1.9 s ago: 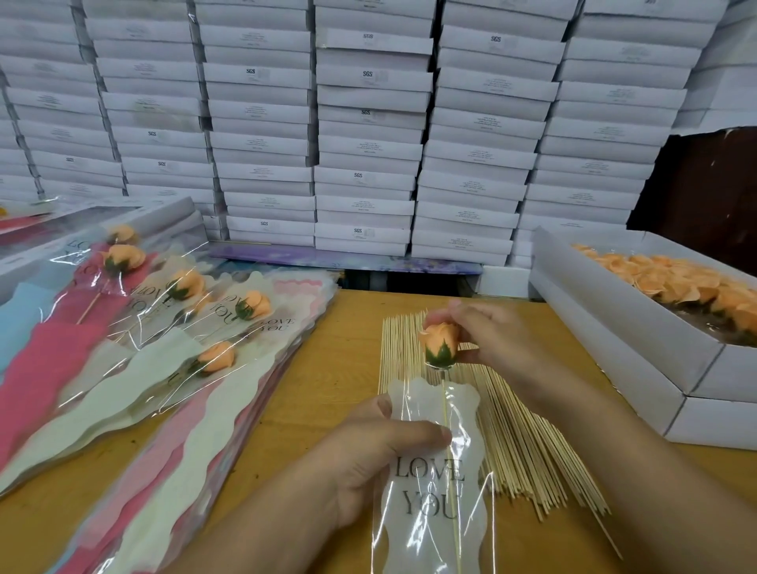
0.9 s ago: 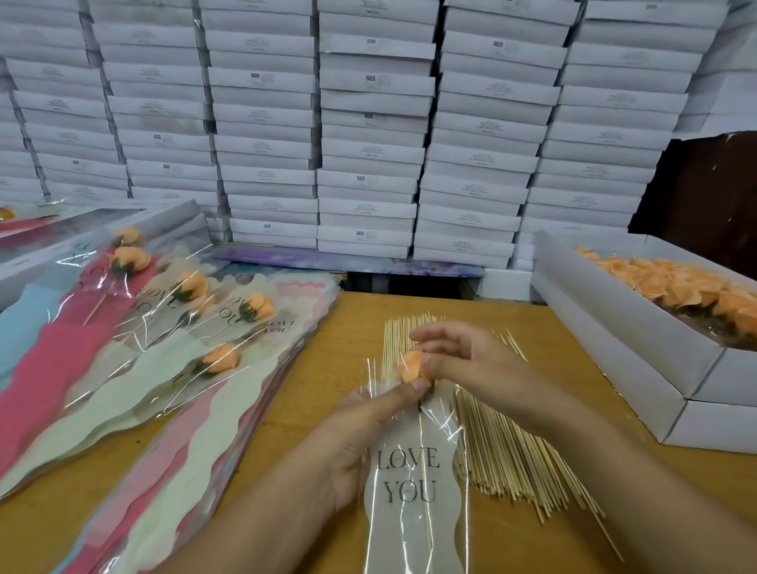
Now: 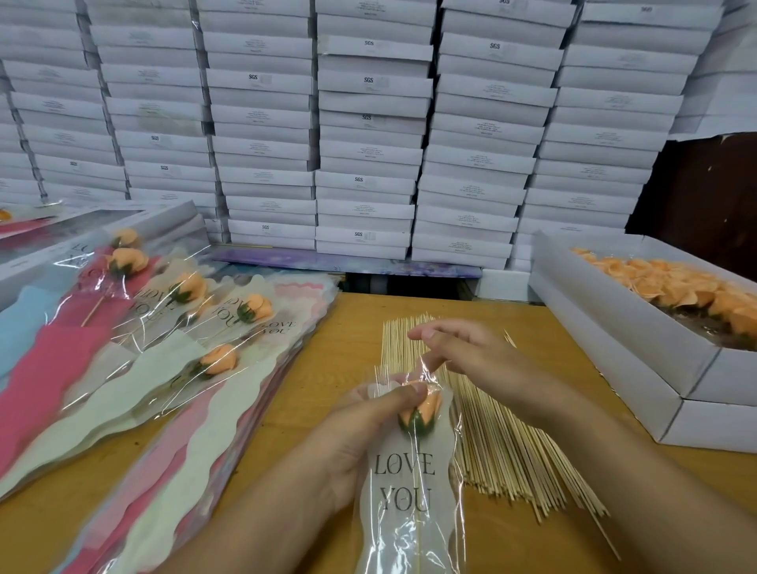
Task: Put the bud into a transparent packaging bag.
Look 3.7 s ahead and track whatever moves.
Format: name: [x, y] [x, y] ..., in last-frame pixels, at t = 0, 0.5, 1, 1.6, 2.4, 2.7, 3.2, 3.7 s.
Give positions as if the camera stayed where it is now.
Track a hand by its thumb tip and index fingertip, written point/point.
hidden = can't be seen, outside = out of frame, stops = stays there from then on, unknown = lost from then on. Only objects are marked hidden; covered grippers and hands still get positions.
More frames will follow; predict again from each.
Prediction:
orange rose on a bamboo stick: [420, 411] [414, 412] [401, 399] [403, 397] [394, 395] [403, 400] [384, 388] [400, 353]
clear and pale green LOVE YOU bag: [410, 527] [404, 529] [411, 526] [434, 531] [425, 525] [429, 526] [420, 516] [430, 482]
left hand: [435, 400]/[405, 391] [427, 397]/[401, 384] [401, 363]/[400, 371] [398, 366]/[399, 372] [370, 356]/[390, 364] [410, 376]/[388, 378] [390, 368]/[367, 367] [392, 349]/[388, 361]
right hand: [419, 328]/[399, 332] [426, 335]/[424, 319] [391, 470]/[379, 451] [411, 403]/[394, 426] [409, 417]/[402, 447] [404, 448]/[399, 455] [392, 477]/[381, 472] [415, 444]/[410, 444]

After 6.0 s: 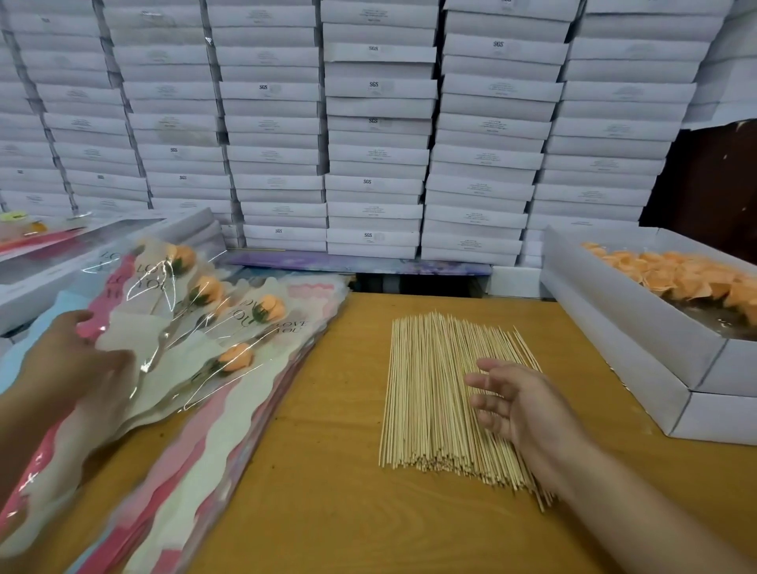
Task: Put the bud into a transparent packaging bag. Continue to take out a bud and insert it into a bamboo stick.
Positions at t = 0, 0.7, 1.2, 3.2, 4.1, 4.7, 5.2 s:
clear and pale green LOVE YOU bag: [106, 379] [124, 340] [121, 352] stops
orange rose bud: hidden hidden hidden hidden [423, 383] [383, 363] [379, 363]
left hand: [135, 355]/[92, 321] [156, 344]/[146, 341] [371, 367]/[364, 349] unknown

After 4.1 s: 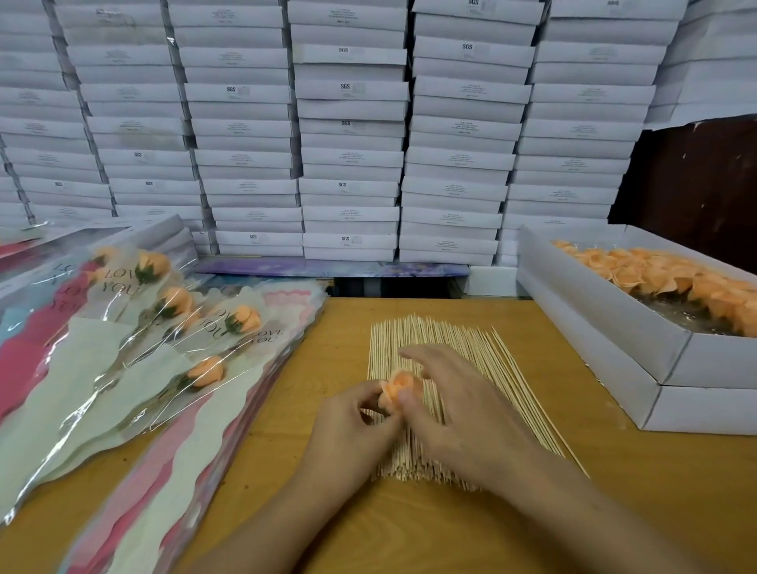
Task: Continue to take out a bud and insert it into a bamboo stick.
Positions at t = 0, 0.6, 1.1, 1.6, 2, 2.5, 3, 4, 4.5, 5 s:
orange rose bud: [400, 391] [360, 372] [356, 371] [330, 351] [301, 343] stops
thin bamboo stick: hidden hidden [463, 405] [477, 387] [456, 405] [452, 405] [448, 413] [444, 413] [437, 409] [438, 401]
left hand: [406, 407]/[411, 402] [376, 379]/[375, 388] [372, 376]/[362, 398] [348, 359]/[357, 363] [313, 345]/[325, 342] [310, 342]/[318, 339] [314, 345]/[325, 344] stops
right hand: [396, 390]/[391, 346] [421, 402]/[442, 413] [455, 402]/[465, 419] [510, 426]/[505, 439] [516, 439]/[509, 457] [517, 437]/[510, 454] [517, 442]/[505, 452] [509, 443]/[499, 453] [489, 439]/[499, 450] [493, 424]/[499, 446]

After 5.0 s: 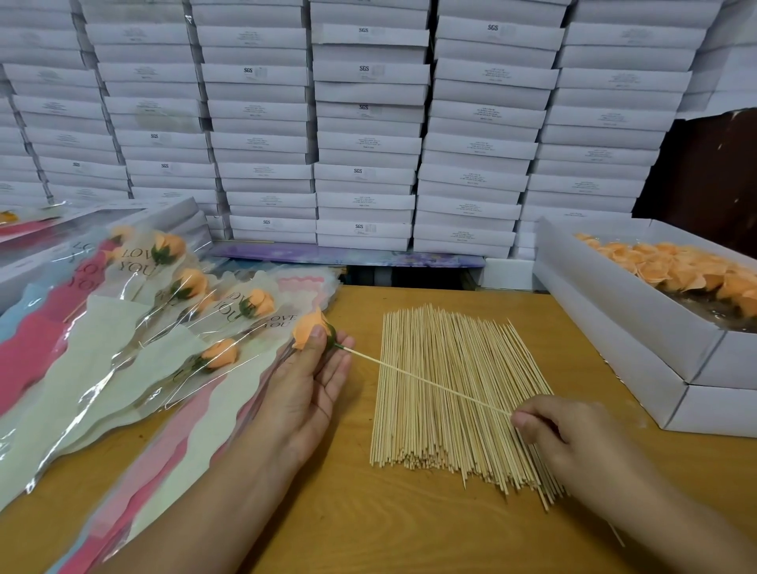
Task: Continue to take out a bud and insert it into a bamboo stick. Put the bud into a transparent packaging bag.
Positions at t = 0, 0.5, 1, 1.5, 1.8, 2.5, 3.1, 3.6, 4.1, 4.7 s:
orange rose bud: [312, 330] [310, 331] [310, 330] [316, 327] [332, 333] [375, 353] [431, 302] [433, 301] [444, 295] [457, 309]
thin bamboo stick: [453, 392] [452, 390] [451, 409] [457, 429] [443, 455] [440, 475] [477, 427] [480, 427] [484, 424] [479, 432]
clear and pale green LOVE YOU bag: [214, 428] [214, 428] [214, 428] [214, 428] [214, 428] [214, 428] [218, 428] [226, 423] [320, 391] [444, 440]
left hand: [325, 331]/[340, 330] [322, 331]/[337, 332] [322, 329]/[334, 331] [326, 324]/[341, 327] [338, 330]/[356, 335] [384, 352]/[395, 363] [261, 370]/[248, 381] [241, 377]/[244, 382] [320, 397]/[328, 398] [441, 468]/[441, 459]
right hand: [509, 417]/[515, 439] [510, 415]/[513, 430] [510, 424]/[513, 461] [494, 458]/[487, 471] [496, 531]/[479, 518] [450, 526]/[436, 509] [489, 496]/[461, 455] [487, 486]/[464, 454] [488, 476]/[466, 439] [464, 413]/[451, 396]

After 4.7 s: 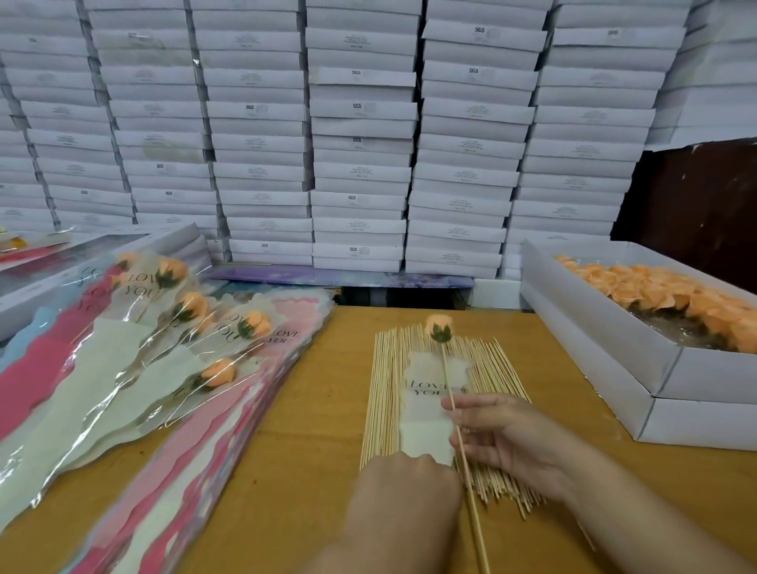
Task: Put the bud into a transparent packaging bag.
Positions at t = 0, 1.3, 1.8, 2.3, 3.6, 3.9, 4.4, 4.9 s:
orange rose bud: [440, 328] [419, 306] [435, 295] [448, 285] [457, 217] [450, 222] [439, 241] [425, 266]
thin bamboo stick: [461, 444] [456, 429] [467, 419] [468, 413] [449, 319] [432, 326] [429, 347] [420, 386]
clear and pale green LOVE YOU bag: [426, 450] [403, 492] [430, 518] [410, 515] [409, 528] [418, 515] [422, 528] [415, 528]
left hand: [425, 477]/[426, 471] [399, 395]/[400, 390] [426, 418]/[425, 411] [430, 427]/[421, 408] [429, 427]/[408, 411] [423, 411]/[414, 407] [435, 425]/[410, 410] [430, 420]/[414, 406]
right hand: [447, 426]/[436, 410] [450, 450]/[433, 426] [459, 429]/[445, 408] [460, 417]/[446, 397] [442, 316]/[442, 304] [421, 339]/[424, 332] [422, 327]/[422, 328] [412, 345]/[413, 351]

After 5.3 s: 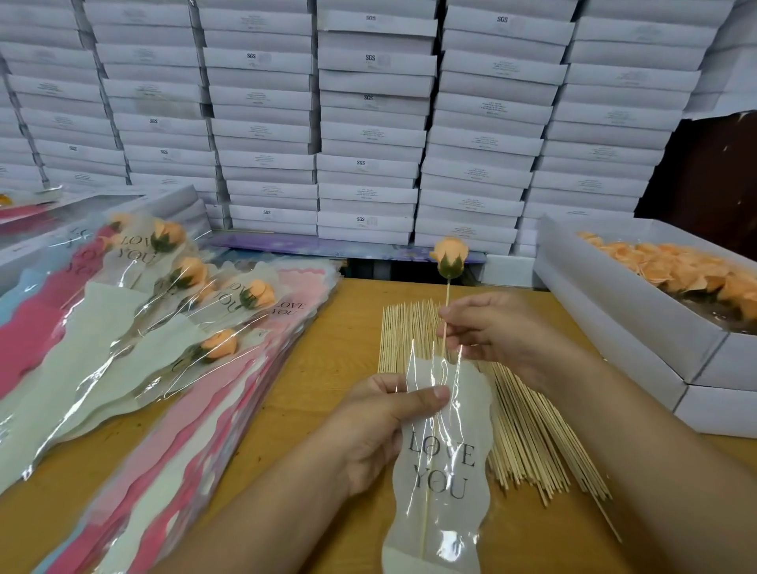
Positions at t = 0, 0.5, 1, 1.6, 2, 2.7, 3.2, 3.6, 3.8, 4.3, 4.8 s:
orange rose bud: [450, 257] [444, 278] [450, 281] [431, 321] [422, 342] [405, 349] [409, 367] [416, 393] [412, 387] [403, 384] [398, 377]
thin bamboo stick: [439, 385] [434, 412] [442, 416] [432, 440] [425, 456] [414, 464] [412, 479] [412, 496] [415, 489] [416, 487] [418, 479]
clear and pale green LOVE YOU bag: [436, 521] [436, 518] [438, 519] [430, 515] [422, 512] [412, 511] [408, 511] [408, 513] [412, 510] [418, 511] [423, 500]
left hand: [451, 408]/[442, 396] [448, 404]/[441, 394] [451, 409]/[441, 395] [442, 398]/[441, 388] [439, 402]/[422, 387] [425, 372]/[424, 367] [421, 369]/[413, 359] [421, 374]/[404, 357] [417, 373]/[401, 354] [405, 369]/[396, 351] [400, 341]/[398, 345]
right hand: [438, 313]/[436, 317] [444, 299]/[451, 297] [461, 261]/[446, 254] [442, 297]/[423, 298] [431, 318]/[414, 317] [415, 326]/[399, 332] [415, 307]/[395, 322] [412, 305]/[391, 319] [409, 302]/[400, 305] [413, 363]/[413, 372] [400, 444]/[388, 428]

